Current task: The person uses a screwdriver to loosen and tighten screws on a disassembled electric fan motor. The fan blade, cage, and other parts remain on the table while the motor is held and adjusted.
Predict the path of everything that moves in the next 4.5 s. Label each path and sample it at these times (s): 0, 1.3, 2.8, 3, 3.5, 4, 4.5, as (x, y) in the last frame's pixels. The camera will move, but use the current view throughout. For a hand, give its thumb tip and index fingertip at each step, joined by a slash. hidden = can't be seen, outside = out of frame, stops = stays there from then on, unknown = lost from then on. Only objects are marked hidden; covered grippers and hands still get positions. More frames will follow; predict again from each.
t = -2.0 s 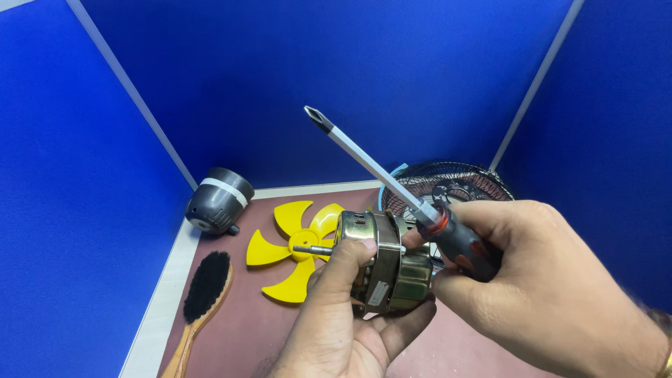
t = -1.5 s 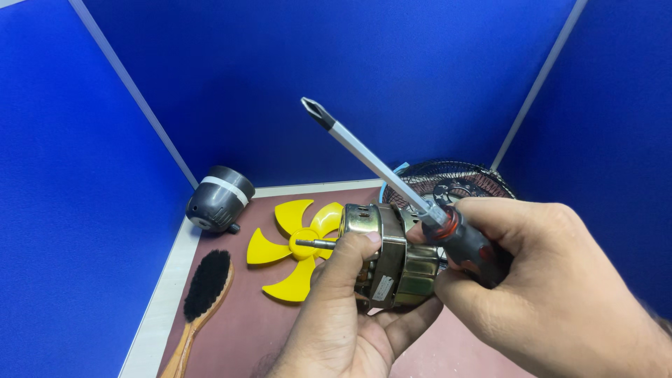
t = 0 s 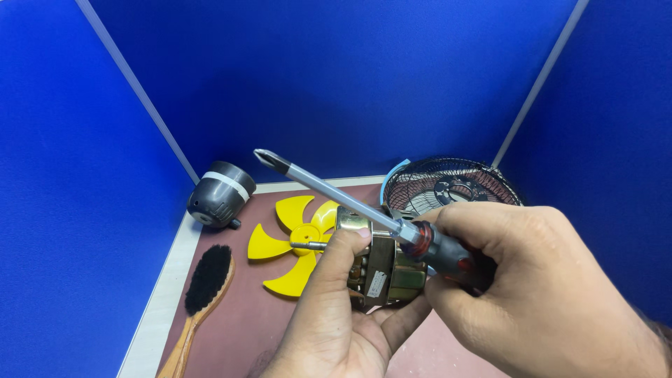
metal fan motor: (380, 259) (377, 264) (327, 304) (323, 315) (329, 315) (331, 318) (350, 318)
screwdriver with red and black handle: (399, 228) (394, 232) (378, 295) (417, 290) (438, 332) (432, 342) (423, 332)
left hand: (358, 227)/(384, 238) (351, 227)/(383, 243) (338, 292)/(305, 301) (342, 311)/(299, 313) (352, 316)/(307, 309) (361, 336)/(316, 301) (367, 350)/(333, 309)
right hand: (445, 282)/(417, 240) (439, 289)/(417, 253) (406, 347)/(383, 303) (433, 347)/(418, 314) (469, 377)/(471, 359) (459, 374)/(446, 342) (452, 357)/(440, 336)

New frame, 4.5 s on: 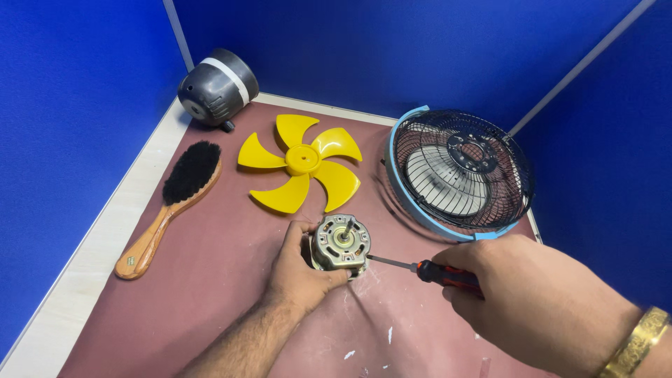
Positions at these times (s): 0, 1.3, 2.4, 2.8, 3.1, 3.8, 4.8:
screwdriver with red and black handle: (424, 270) (418, 261) (418, 267) (408, 268) (409, 265) (413, 267) (418, 265)
left hand: (351, 276)/(323, 232) (351, 280)/(324, 235) (345, 287)/(323, 239) (344, 290)/(323, 242) (346, 288)/(323, 239) (353, 288)/(324, 240) (354, 288)/(325, 239)
right hand: (451, 297)/(439, 277) (436, 269)/(435, 267) (438, 266)/(448, 271) (422, 254)/(447, 270) (442, 282)/(437, 265) (431, 242)/(463, 280) (434, 252)/(465, 271)

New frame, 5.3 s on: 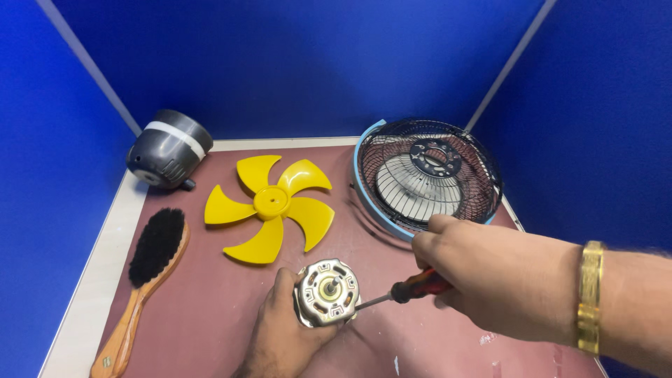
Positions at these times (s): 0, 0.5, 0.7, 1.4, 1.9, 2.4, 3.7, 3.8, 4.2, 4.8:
screwdriver with red and black handle: (399, 293) (401, 289) (406, 292) (396, 297) (389, 295) (391, 299) (387, 286) stops
right hand: (438, 309)/(434, 280) (405, 275)/(441, 281) (420, 267)/(454, 282) (408, 289)/(446, 294) (411, 294)/(421, 275) (412, 298)/(436, 273) (402, 253)/(432, 262) (396, 252)/(421, 257) (403, 280)/(438, 265) (407, 275)/(443, 256)

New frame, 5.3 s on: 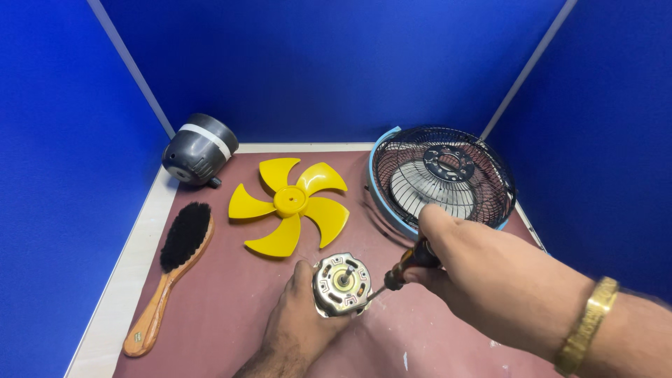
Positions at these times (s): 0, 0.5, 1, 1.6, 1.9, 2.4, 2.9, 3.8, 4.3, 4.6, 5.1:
right hand: (408, 277)/(437, 254) (395, 282)/(405, 263) (389, 276)/(382, 225) (414, 279)/(396, 243) (387, 262)/(402, 259) (399, 278)/(418, 276) (400, 248)/(404, 233) (433, 261)/(433, 267) (410, 253)/(408, 256) (429, 262)/(440, 270) (420, 258)/(428, 266)

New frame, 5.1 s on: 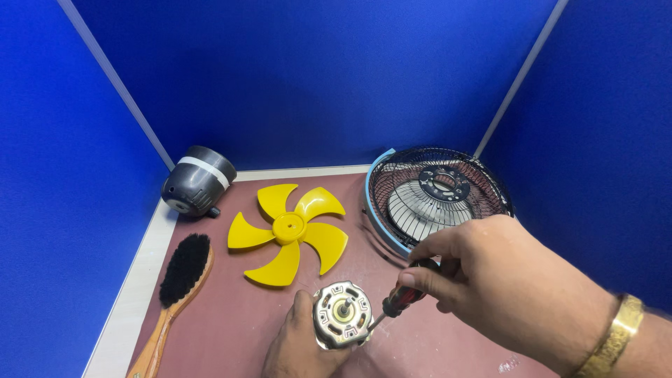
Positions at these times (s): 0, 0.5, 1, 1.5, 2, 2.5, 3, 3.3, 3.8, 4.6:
left hand: (357, 346)/(316, 301) (358, 346)/(315, 302) (358, 345)/(315, 301) (361, 343)/(316, 297) (360, 344)/(313, 293) (353, 340)/(312, 295) (351, 341)/(313, 287) (352, 346)/(321, 295) (349, 355)/(321, 298) (352, 359)/(316, 307)
right hand: (421, 283)/(430, 291) (418, 294)/(442, 280) (442, 297)/(422, 275) (432, 300)/(413, 285) (419, 286)/(438, 262) (436, 299)/(418, 273) (420, 281)/(403, 264) (427, 271)/(409, 248) (417, 269)/(431, 266) (384, 282)/(380, 264)

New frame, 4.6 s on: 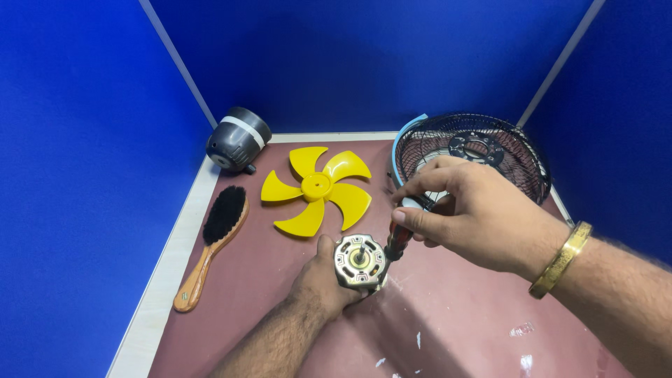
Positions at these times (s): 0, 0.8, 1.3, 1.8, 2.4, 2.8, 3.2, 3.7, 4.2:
right hand: (394, 217)/(393, 206) (401, 220)/(415, 220) (403, 223)/(433, 217) (422, 209)/(410, 198) (425, 221)/(429, 215) (418, 219)/(440, 216) (427, 223)/(431, 211) (406, 223)/(411, 220) (404, 217)/(432, 204)

